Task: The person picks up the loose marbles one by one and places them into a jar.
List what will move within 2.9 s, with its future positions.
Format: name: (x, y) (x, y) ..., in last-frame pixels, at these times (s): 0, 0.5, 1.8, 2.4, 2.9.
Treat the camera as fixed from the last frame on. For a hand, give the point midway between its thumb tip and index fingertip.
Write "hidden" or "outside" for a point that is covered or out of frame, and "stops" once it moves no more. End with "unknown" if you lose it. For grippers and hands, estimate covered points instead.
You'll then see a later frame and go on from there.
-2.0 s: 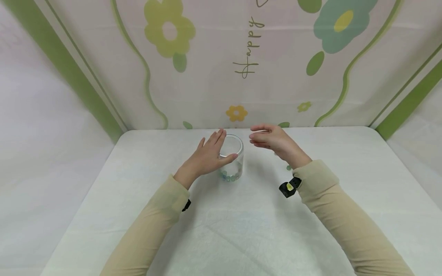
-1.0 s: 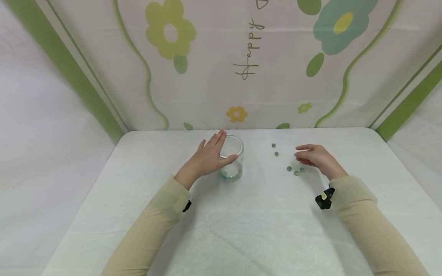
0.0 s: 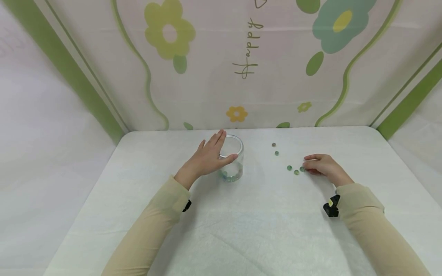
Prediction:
green glass marble: (302, 169) (302, 169) (301, 169) (298, 157) (289, 148)
right hand: (305, 163) (304, 164) (302, 164) (299, 151) (291, 143)

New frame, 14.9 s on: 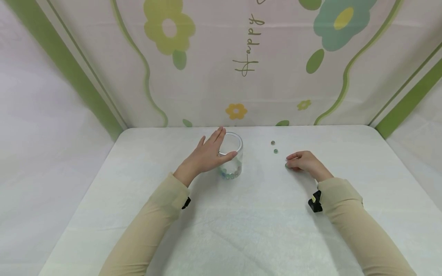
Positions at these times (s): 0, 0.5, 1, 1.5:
green glass marble: (287, 165) (280, 151) (274, 140) (257, 134)
right hand: (287, 162) (283, 149) (277, 137) (259, 131)

